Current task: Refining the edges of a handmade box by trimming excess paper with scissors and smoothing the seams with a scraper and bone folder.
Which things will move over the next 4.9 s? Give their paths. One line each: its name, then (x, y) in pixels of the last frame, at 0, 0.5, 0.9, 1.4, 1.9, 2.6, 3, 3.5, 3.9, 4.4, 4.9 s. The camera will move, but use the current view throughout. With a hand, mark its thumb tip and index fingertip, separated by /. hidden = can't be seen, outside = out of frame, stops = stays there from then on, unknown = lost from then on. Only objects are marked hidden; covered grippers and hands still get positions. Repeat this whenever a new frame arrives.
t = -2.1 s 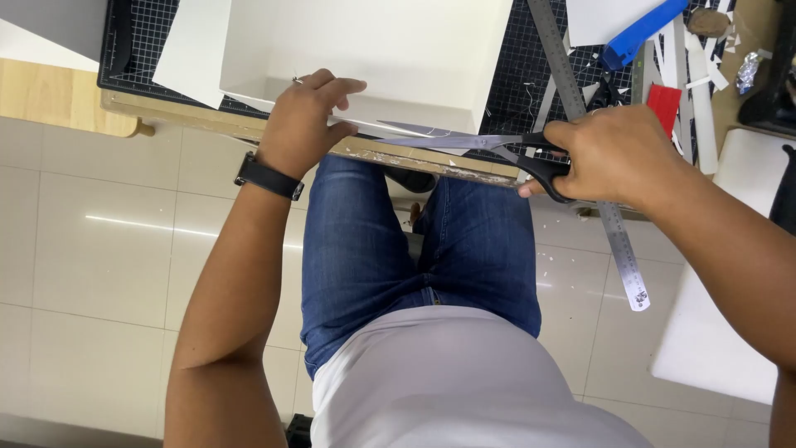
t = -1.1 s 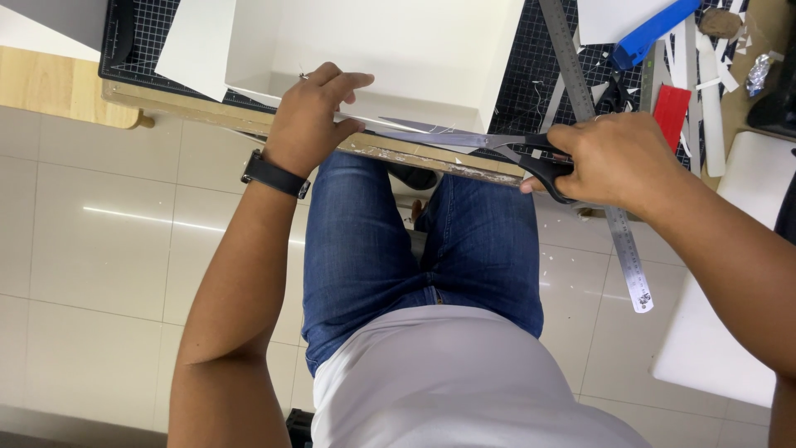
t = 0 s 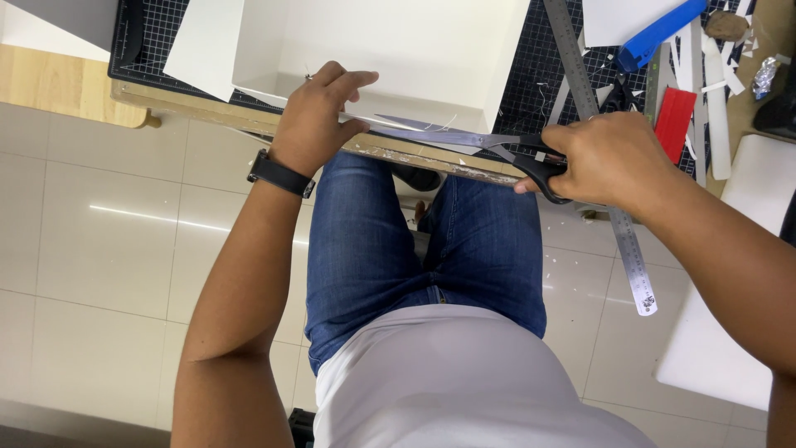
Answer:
large black-handled scissors: (488, 141) (484, 140) (482, 139) (478, 138) (473, 136) (472, 135) (500, 137) (463, 134) stops
left hand: (362, 126)/(374, 78) (363, 127)/(373, 78) (363, 127)/(373, 75) (362, 127)/(373, 73) (364, 127)/(374, 72) (363, 128)/(373, 71) (363, 125)/(374, 72) (364, 128)/(371, 68) (366, 124)/(366, 58) stops
right hand: (520, 192)/(572, 163) (516, 193)/(573, 162) (513, 191)/(564, 161) (509, 191)/(563, 163) (502, 193)/(555, 158) (503, 195)/(550, 151) (537, 200)/(585, 152) (494, 193)/(546, 155) (490, 194)/(544, 158) (493, 190)/(537, 157) (492, 195)/(545, 159)

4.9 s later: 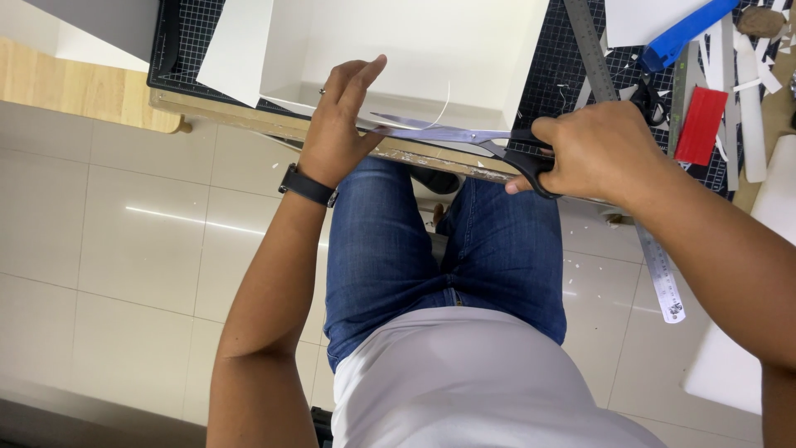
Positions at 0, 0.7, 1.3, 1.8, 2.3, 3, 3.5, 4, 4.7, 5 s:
large black-handled scissors: (478, 136) (475, 136) (470, 136) (467, 134) (464, 133) (461, 134) (457, 133) (453, 131) stops
left hand: (386, 127)/(381, 58) (383, 128)/(381, 59) (382, 127)/(381, 61) (385, 125)/(380, 60) (386, 124)/(380, 60) (383, 128)/(378, 58) (383, 125)/(377, 58) (388, 122)/(377, 56) (364, 127)/(306, 57) (363, 125)/(305, 58)
right hand: (509, 196)/(563, 160) (507, 187)/(555, 153) (501, 188)/(556, 155) (497, 191)/(553, 155) (494, 192)/(550, 156) (490, 189)/(545, 155) (484, 188)/(537, 153) (483, 186)/(533, 150) stops

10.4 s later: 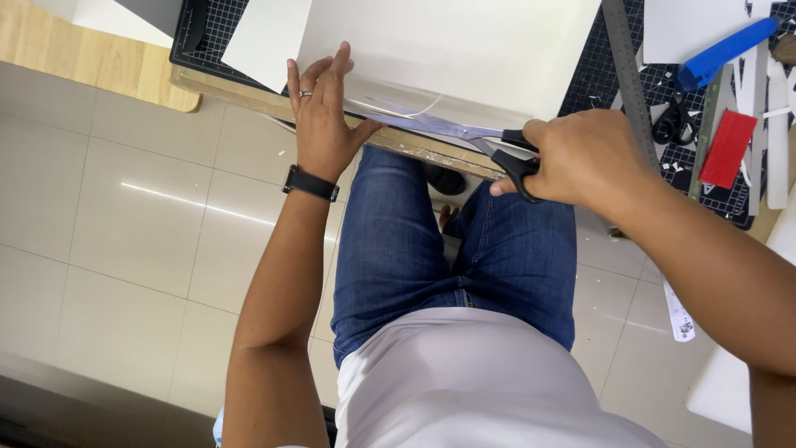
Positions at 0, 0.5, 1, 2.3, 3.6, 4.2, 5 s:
large black-handled scissors: (469, 133) (465, 130) (460, 129) (454, 126) stops
right hand: (493, 194)/(550, 160) (487, 192)/(548, 159) (483, 189)/(543, 153) (479, 184)/(537, 148) stops

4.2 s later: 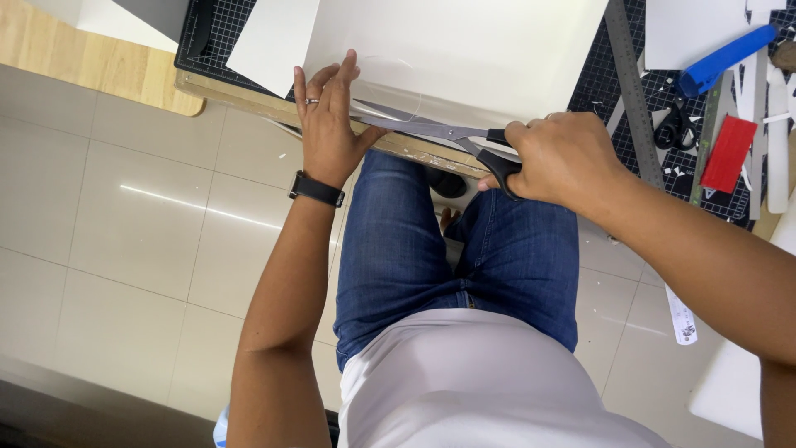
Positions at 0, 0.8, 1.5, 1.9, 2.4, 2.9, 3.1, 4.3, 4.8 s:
large black-handled scissors: (454, 133) (455, 135) (469, 137) (492, 138) (465, 134) (452, 132) (445, 130) (445, 130) (436, 123)
thin white paper strip: (419, 95) (419, 95) (419, 95) (419, 95) (435, 80) (441, 81) (455, 68) (446, 71) (442, 67)
left hand: (392, 124)/(347, 55) (396, 127)/(349, 55) (389, 125)/(349, 55) (400, 104)/(390, 83) (414, 101)/(407, 102) (419, 107)/(415, 104) stops
right hand: (477, 191)/(533, 154) (479, 190)/(534, 155) (491, 198)/(548, 158) (513, 205)/(565, 164) (484, 198)/(541, 164) (468, 193)/(523, 159) (463, 191)/(516, 158) (466, 187)/(520, 154) (458, 182)/(509, 142)

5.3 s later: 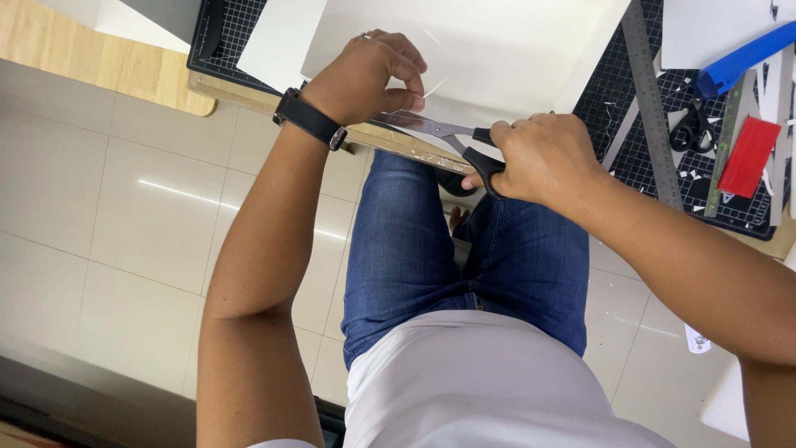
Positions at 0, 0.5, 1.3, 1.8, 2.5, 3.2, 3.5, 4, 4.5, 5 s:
large black-handled scissors: (443, 129) (443, 127) (445, 130) (444, 130) (487, 108) (679, 89) (659, 106) (657, 102) (651, 107) (651, 107)
white open box: (461, 63) (461, 63) (461, 63) (461, 63) (461, 63) (461, 63) (461, 63) (453, 59) (466, 40) (468, 53)
thin white paper strip: (445, 75) (444, 72) (440, 66) (434, 58) (380, 105) (339, 140) (306, 112) hidden hidden hidden
left hand: (422, 106)/(418, 105) (422, 106)/(418, 105) (421, 100)/(415, 97) (415, 91)/(412, 86) unknown
right hand: (462, 188)/(517, 154) (462, 186)/(519, 153) (480, 171)/(517, 155) (469, 176)/(518, 158) (500, 171)/(564, 155) (635, 142)/(688, 171) (629, 156)/(680, 167) (668, 145)/(690, 142) (765, 153)/(783, 150) (724, 150)/(770, 152)

